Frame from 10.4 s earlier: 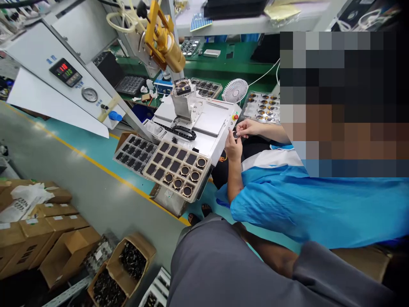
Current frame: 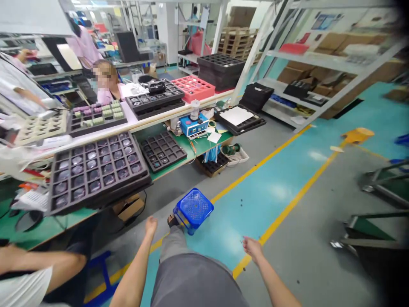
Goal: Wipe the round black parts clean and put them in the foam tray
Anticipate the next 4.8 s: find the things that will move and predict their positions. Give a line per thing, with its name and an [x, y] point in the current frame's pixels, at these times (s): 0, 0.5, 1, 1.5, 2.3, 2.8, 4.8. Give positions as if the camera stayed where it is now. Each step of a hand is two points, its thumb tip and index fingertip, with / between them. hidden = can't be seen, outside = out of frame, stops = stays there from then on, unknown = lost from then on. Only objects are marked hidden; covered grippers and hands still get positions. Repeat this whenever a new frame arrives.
left hand: [158, 215]/[155, 216] [160, 148]/[154, 147] [163, 157]/[155, 157] [167, 155]/[158, 155] [163, 161]/[157, 158] [168, 156]/[164, 157] unknown

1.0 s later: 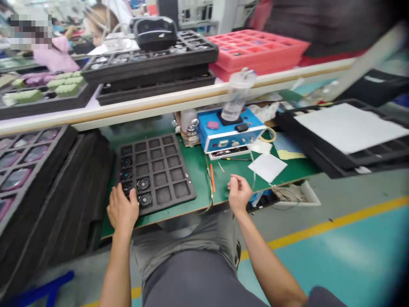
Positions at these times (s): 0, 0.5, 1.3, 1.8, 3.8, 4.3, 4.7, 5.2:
round black watch case: [143, 183] [143, 183] [143, 183] [143, 183] hidden hidden hidden [175, 187]
white wiping cloth: [263, 112] [263, 112] [263, 112] [263, 112] hidden [278, 95] [311, 65] [188, 176]
left hand: [134, 189]/[121, 182] [139, 187]/[126, 181] [132, 195]/[126, 185] [146, 187]/[142, 183] unknown
right hand: [234, 179]/[231, 177] [288, 166]/[288, 161] [268, 145]/[269, 144] unknown

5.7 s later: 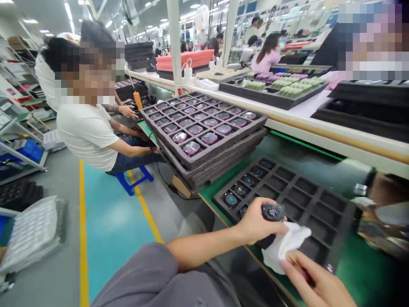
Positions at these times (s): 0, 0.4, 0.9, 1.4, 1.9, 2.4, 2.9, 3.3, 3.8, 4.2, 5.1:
round black watch case: [272, 211] [278, 182] [314, 198] [308, 206] [308, 217] [313, 222] [318, 222] [315, 223] [322, 224] [322, 231] [315, 230]
white wiping cloth: [334, 235] [284, 214] [292, 231] [370, 243] [376, 266] [364, 256] [363, 255] [367, 257] [353, 252] [345, 261] [371, 265]
left hand: [300, 235]/[276, 205] [289, 194]/[279, 175] [326, 221]/[323, 191] [327, 218]/[310, 198] [324, 231]/[318, 218] [326, 230]/[320, 218] [311, 221]/[327, 221] [314, 223]/[326, 220] [323, 228]/[326, 217] [330, 237]/[316, 220] [322, 234]/[315, 223]

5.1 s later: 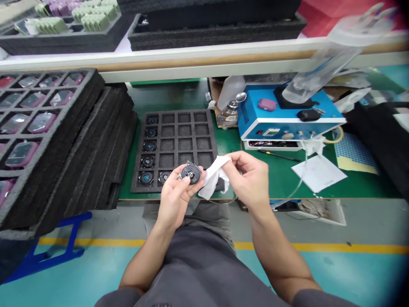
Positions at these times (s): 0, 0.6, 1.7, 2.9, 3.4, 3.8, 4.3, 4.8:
round black watch case: [190, 174] [190, 172] [193, 150] hidden hidden hidden [189, 148] [187, 152]
white wiping cloth: [215, 176] [209, 179] [209, 162] [236, 130] [229, 126] [227, 126] [235, 89] [232, 124]
left hand: [192, 176]/[189, 167] [185, 179]/[191, 165] [208, 151]/[192, 138] unknown
right hand: [221, 160]/[220, 165] [211, 170]/[210, 174] [226, 151]/[224, 147] [234, 123]/[232, 121] [228, 120]/[227, 122] [228, 118]/[226, 121] [236, 92]/[232, 93] [232, 101]/[232, 103]

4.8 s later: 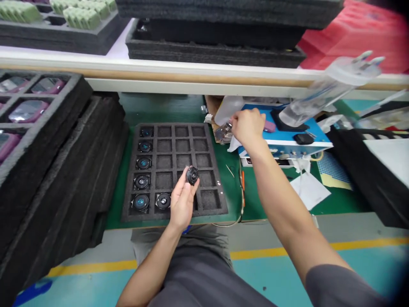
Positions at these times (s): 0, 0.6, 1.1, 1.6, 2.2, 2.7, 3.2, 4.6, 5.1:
round black watch case: [192, 176] [194, 179] [196, 181] [200, 182] [206, 183] [205, 183] [203, 183] [201, 180] [195, 179]
white wiping cloth: [234, 142] [198, 179] [198, 183] [209, 187] [213, 185] [210, 193] [207, 179] [212, 189] [203, 187]
left hand: [190, 183]/[188, 169] [195, 183]/[195, 170] [197, 186]/[196, 170] [203, 191]/[199, 170] [211, 195]/[205, 175] [211, 194]/[203, 174] [201, 189]/[201, 172] [205, 189]/[200, 171] [197, 188]/[194, 172]
right hand: [235, 120]/[234, 122] [195, 173]/[191, 176] [197, 178]/[194, 180] [201, 173]/[201, 177] [210, 184]/[207, 189] [208, 187]/[208, 192] [205, 176]/[203, 179] [202, 186]/[201, 189] [196, 185]/[196, 187]

